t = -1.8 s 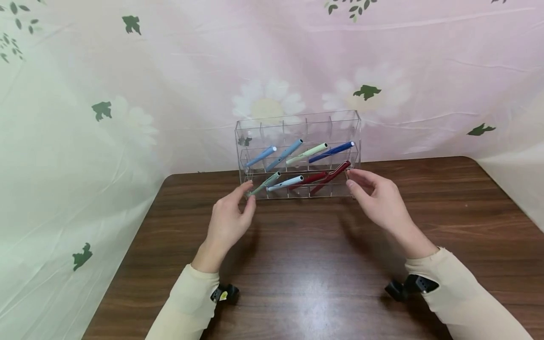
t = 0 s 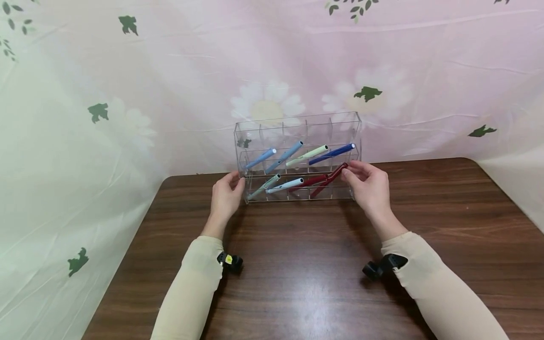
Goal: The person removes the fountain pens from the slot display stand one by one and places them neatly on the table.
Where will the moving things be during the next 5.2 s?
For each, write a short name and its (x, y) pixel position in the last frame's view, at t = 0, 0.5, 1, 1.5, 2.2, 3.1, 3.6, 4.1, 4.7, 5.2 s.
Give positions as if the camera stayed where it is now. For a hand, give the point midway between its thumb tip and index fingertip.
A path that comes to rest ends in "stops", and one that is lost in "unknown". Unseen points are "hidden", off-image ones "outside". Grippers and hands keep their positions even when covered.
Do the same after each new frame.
red fountain pen: (329, 180) (330, 181) (337, 177) (347, 170) (362, 177) (371, 201) (373, 212) (371, 217) (367, 219) (366, 220)
right hand: (351, 166) (348, 166) (356, 162) (368, 155) (379, 154) (382, 172) (380, 183) (377, 189) (370, 194) (369, 194)

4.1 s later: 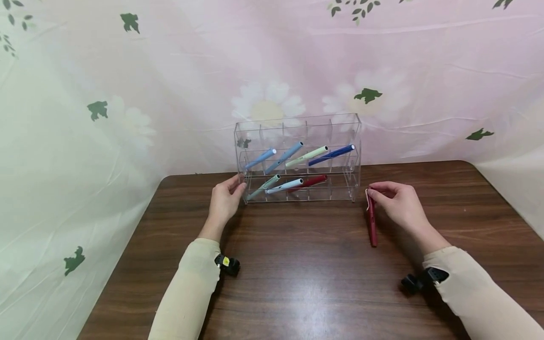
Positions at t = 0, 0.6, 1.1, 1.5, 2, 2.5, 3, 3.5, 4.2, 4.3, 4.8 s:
right hand: (376, 190) (369, 195) (368, 196) (369, 194) (376, 187) (369, 187) (361, 186) (353, 185) (337, 182) (336, 181) (330, 178)

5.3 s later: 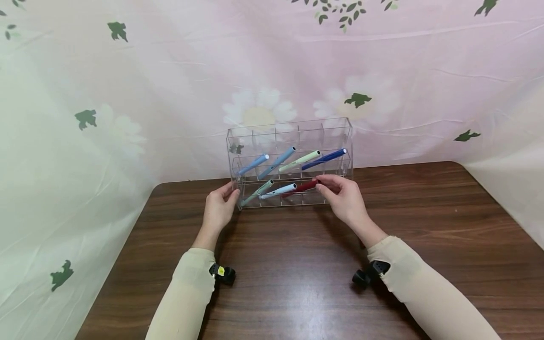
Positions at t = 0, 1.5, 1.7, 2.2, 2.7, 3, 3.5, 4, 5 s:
red fountain pen: (301, 188) (319, 180) (322, 180) (330, 179) (343, 186) (351, 189) (361, 192) (369, 194) (372, 212)
right hand: (322, 182) (344, 172) (347, 170) (356, 168) (365, 169) (371, 167) (375, 169) (383, 167) (380, 183)

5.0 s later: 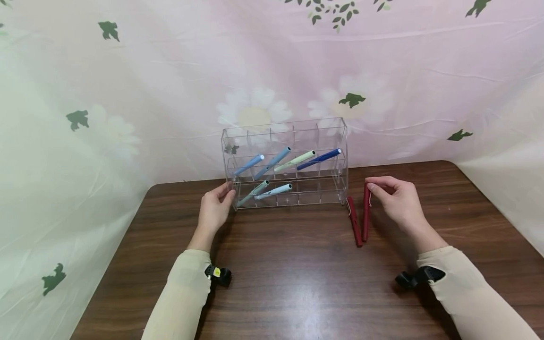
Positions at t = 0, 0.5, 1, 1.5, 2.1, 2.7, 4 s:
red fountain pen: (366, 212) (363, 215) (361, 219) stops
right hand: (374, 182) (370, 186) (365, 192) (362, 195) (363, 196) (369, 183) (356, 160)

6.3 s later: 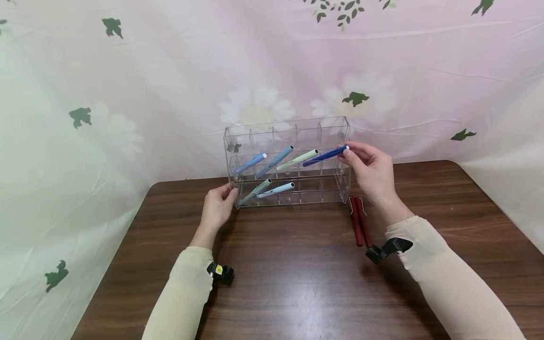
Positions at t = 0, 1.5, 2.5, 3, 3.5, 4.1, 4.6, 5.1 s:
dark blue fountain pen: (326, 156) (344, 150) (353, 156) (359, 166) (366, 175) (376, 190) (378, 202) (377, 209)
right hand: (349, 147) (373, 140) (382, 142) (384, 145) (386, 151) (389, 163) (387, 171) (386, 179)

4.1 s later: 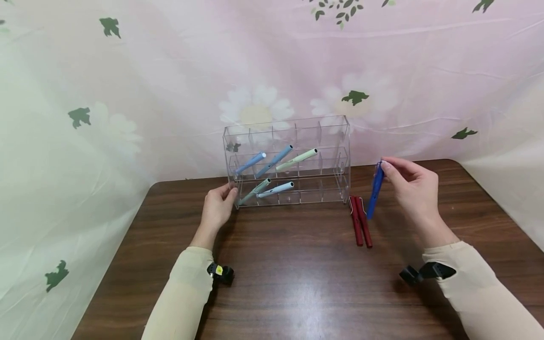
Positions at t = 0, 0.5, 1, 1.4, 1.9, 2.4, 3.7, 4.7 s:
dark blue fountain pen: (376, 190) (378, 201) (377, 208) (377, 214) (376, 220) (373, 222) stops
right hand: (389, 162) (387, 170) (386, 178) (384, 183) (379, 190) (375, 196) (376, 194) (368, 177)

